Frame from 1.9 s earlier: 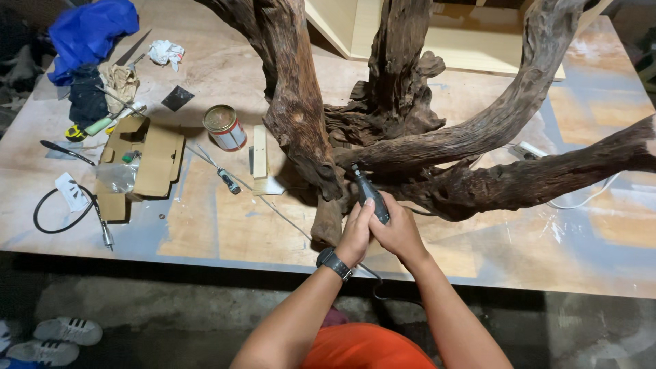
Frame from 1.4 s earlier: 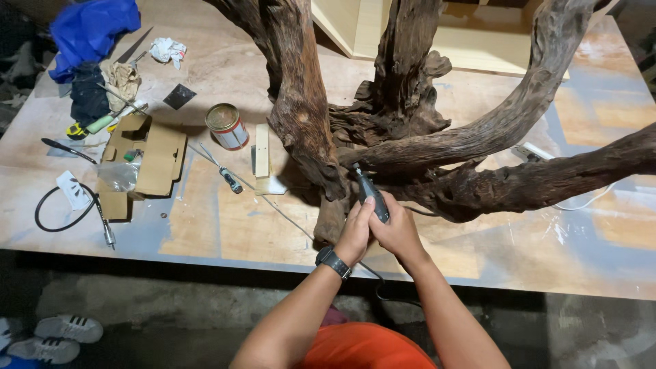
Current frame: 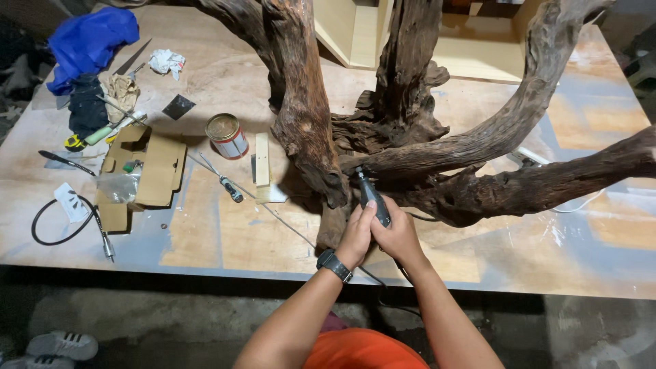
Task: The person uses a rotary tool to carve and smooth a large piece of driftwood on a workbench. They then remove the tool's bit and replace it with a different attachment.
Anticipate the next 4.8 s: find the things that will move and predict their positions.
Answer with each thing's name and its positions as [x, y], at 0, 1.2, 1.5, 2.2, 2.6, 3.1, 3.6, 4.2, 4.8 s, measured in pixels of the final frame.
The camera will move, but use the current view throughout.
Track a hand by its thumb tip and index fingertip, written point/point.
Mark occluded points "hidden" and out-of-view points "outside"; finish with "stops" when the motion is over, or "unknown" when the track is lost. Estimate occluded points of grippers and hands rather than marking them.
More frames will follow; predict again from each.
dark gray corded rotary tool: [374, 202] [374, 198] [369, 199] [385, 198] [388, 194] [394, 189] [402, 189] [414, 191] [426, 195]
left hand: [372, 203]/[380, 204] [373, 200]/[383, 206] [368, 201]/[378, 208] [383, 198]/[392, 204] [386, 194]/[396, 202] [393, 187]/[398, 202] [399, 186]/[406, 200] [411, 191]/[418, 202] [423, 192]/[430, 206]
right hand: [370, 213]/[371, 196] [369, 212]/[374, 195] [365, 212]/[369, 197] [378, 208]/[383, 195] [380, 203]/[387, 192] [388, 202]/[394, 188] [396, 199]/[403, 186] [406, 202]/[415, 187] [419, 206]/[429, 189]

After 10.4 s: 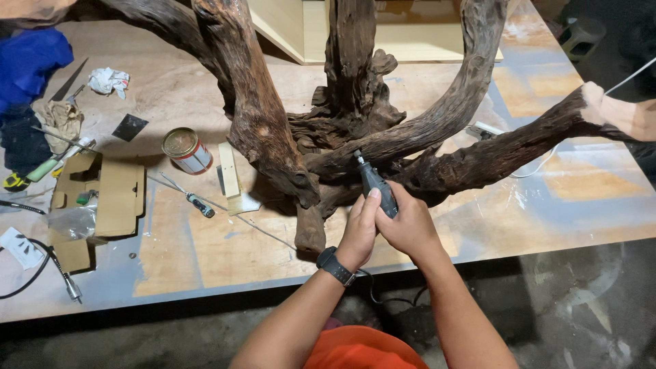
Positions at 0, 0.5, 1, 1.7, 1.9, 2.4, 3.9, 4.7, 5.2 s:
left hand: [370, 193]/[382, 192] [371, 193]/[382, 193] [375, 196]/[384, 193] [376, 201]/[384, 193] [376, 200]/[384, 193] [372, 199]/[379, 191] [390, 201]/[385, 189] stops

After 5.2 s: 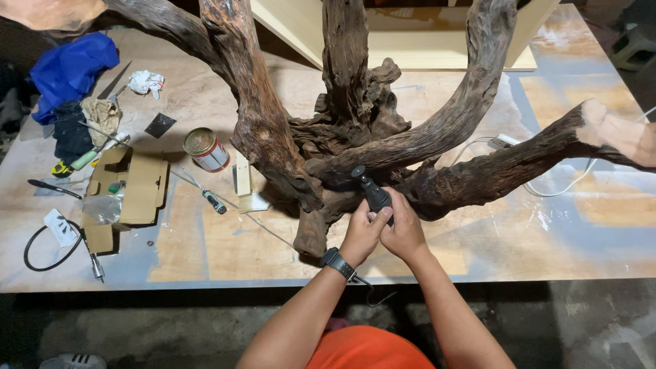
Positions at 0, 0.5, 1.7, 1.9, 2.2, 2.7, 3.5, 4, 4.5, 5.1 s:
left hand: [388, 209]/[384, 196] [390, 211]/[386, 199] [396, 212]/[393, 205] stops

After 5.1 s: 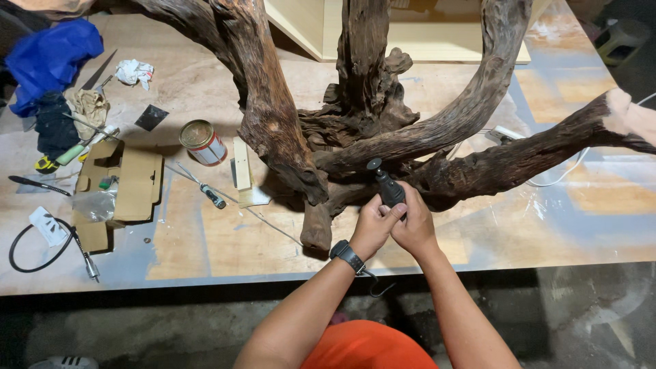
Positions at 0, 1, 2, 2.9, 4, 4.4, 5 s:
dark gray corded rotary tool: [392, 193] [388, 194] [390, 197] [373, 195] [415, 213] [433, 225] [421, 231]
left hand: [402, 206]/[398, 199] [400, 206]/[396, 198] [400, 208]/[395, 197] [384, 204]/[381, 197] [369, 195]/[362, 170] [387, 206]/[373, 161] [366, 213]/[361, 176]
right hand: [380, 207]/[394, 183] [378, 208]/[388, 184] [376, 208]/[393, 185] [361, 208]/[375, 185] [403, 222]/[416, 201] [423, 231]/[435, 215] [405, 232]/[417, 221]

